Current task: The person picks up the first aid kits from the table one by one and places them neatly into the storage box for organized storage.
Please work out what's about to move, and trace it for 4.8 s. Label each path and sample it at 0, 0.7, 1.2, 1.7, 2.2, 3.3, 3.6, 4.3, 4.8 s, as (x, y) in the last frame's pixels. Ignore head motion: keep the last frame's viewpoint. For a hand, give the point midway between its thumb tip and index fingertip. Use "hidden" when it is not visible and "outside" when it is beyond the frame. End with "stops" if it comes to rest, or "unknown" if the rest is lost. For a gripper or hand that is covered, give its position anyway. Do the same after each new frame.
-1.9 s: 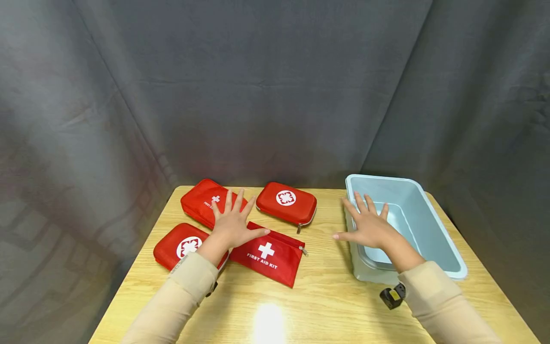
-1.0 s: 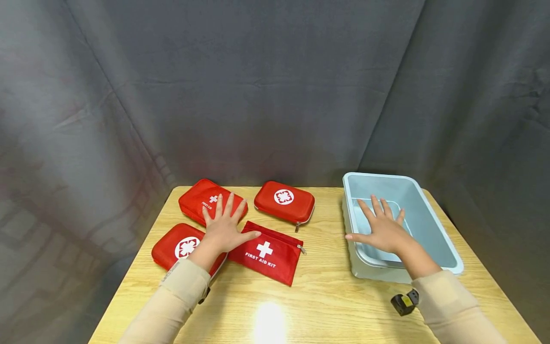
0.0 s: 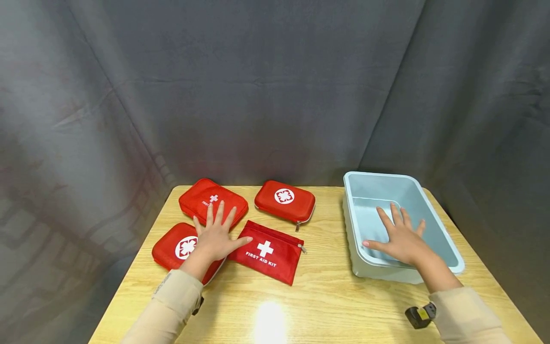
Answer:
left hand: (245, 223) (239, 228) (234, 234) (227, 239) (223, 243) (204, 251) (199, 253) (189, 258) (185, 258)

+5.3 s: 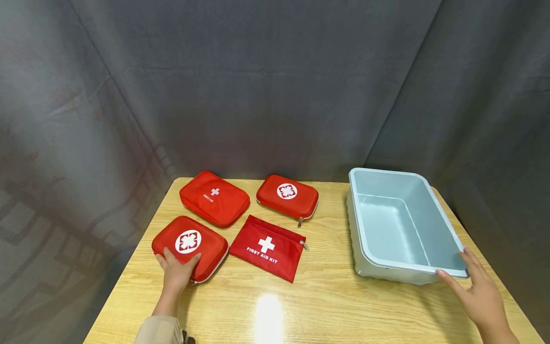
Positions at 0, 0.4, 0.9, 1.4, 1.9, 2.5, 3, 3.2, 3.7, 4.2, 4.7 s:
large red hard-shell first aid case with round white emblem: (190, 246) (190, 246) (190, 246) (190, 246) (190, 246) (190, 246) (190, 246) (189, 246) (184, 245) (190, 239) (197, 235)
left hand: (179, 254) (174, 257) (175, 257) (185, 259) (185, 258) (184, 257) (184, 257) (183, 257) (180, 254) (186, 248) (192, 244)

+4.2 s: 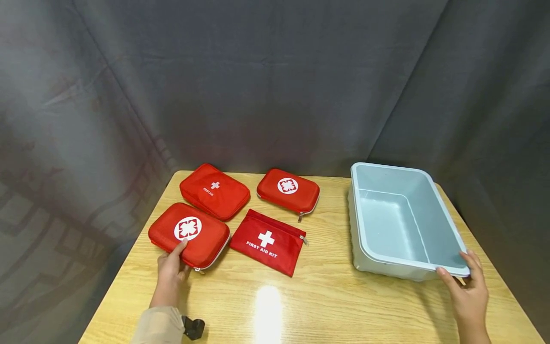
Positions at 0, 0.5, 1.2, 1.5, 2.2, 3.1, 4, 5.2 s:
large red hard-shell first aid case with round white emblem: (189, 233) (196, 229) (205, 224) (209, 223) (224, 218) (241, 215) (260, 213) (282, 211)
left hand: (185, 242) (192, 238) (199, 233) (203, 234) (217, 228) (234, 224) (251, 220) (270, 217)

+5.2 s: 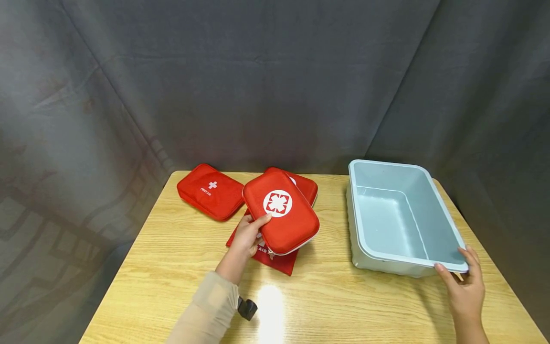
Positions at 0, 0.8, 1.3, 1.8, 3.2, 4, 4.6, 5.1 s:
large red hard-shell first aid case with round white emblem: (280, 210) (298, 209) (310, 209) (324, 210) (356, 200) (379, 202) (391, 203) (399, 201)
left hand: (268, 217) (284, 214) (297, 213) (312, 214) (342, 201) (364, 202) (378, 203) (383, 202)

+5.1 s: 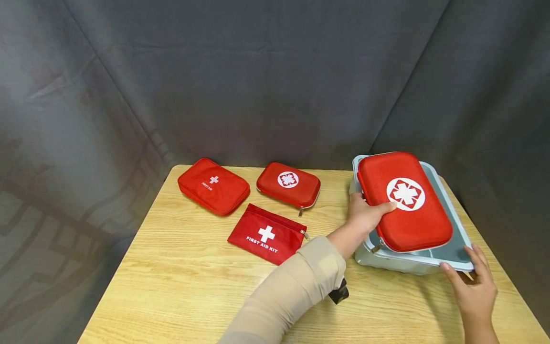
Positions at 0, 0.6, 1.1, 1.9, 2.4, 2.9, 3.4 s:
large red hard-shell first aid case with round white emblem: (405, 200) (408, 194) (413, 199) (410, 206) (412, 209) (412, 216) (409, 218)
left hand: (389, 200) (394, 196) (399, 200) (400, 208) (402, 210) (404, 217) (403, 218)

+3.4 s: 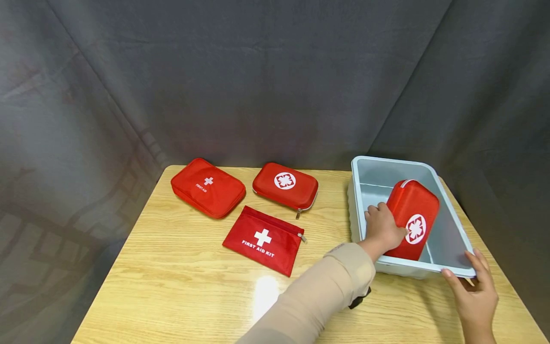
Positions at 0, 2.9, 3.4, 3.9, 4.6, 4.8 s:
large red hard-shell first aid case with round white emblem: (410, 222) hidden (394, 229) stops

